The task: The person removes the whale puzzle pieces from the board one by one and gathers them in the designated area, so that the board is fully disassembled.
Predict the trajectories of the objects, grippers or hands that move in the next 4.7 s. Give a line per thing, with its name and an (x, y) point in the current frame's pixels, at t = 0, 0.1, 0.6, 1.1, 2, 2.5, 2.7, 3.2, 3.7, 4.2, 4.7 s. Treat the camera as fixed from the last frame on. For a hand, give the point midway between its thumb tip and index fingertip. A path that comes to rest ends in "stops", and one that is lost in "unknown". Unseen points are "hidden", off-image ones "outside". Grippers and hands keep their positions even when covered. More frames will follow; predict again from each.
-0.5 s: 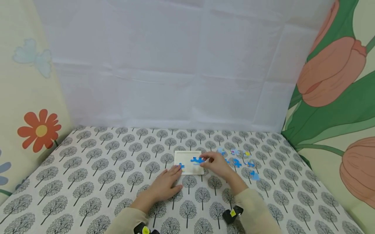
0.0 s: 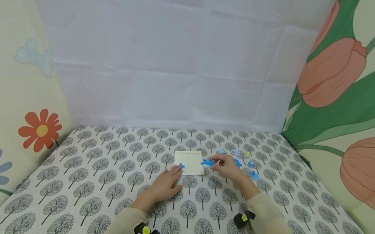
blue puzzle edge piece with side tabs: (208, 162) (210, 163) (223, 162) (234, 163) (241, 169) (243, 171) stops
right hand: (197, 162) (200, 162) (211, 162) (221, 163) (230, 168) (231, 170) stops

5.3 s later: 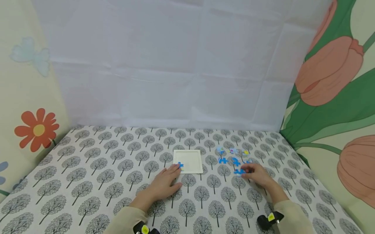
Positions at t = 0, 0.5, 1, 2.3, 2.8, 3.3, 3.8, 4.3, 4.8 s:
right hand: (228, 170) (228, 168) (221, 162) (176, 161) (170, 165) stops

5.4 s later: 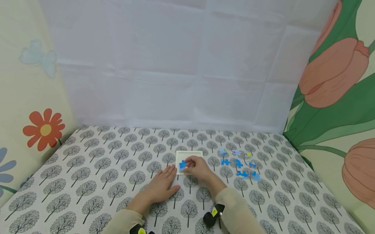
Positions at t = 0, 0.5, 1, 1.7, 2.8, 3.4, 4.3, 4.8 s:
blue puzzle corner piece: (183, 164) (186, 161) (195, 158) (211, 157) (226, 164) (228, 168) (226, 171) (226, 172)
right hand: (172, 165) (176, 161) (184, 159) (199, 157) (215, 165) (216, 168) (215, 171) (215, 172)

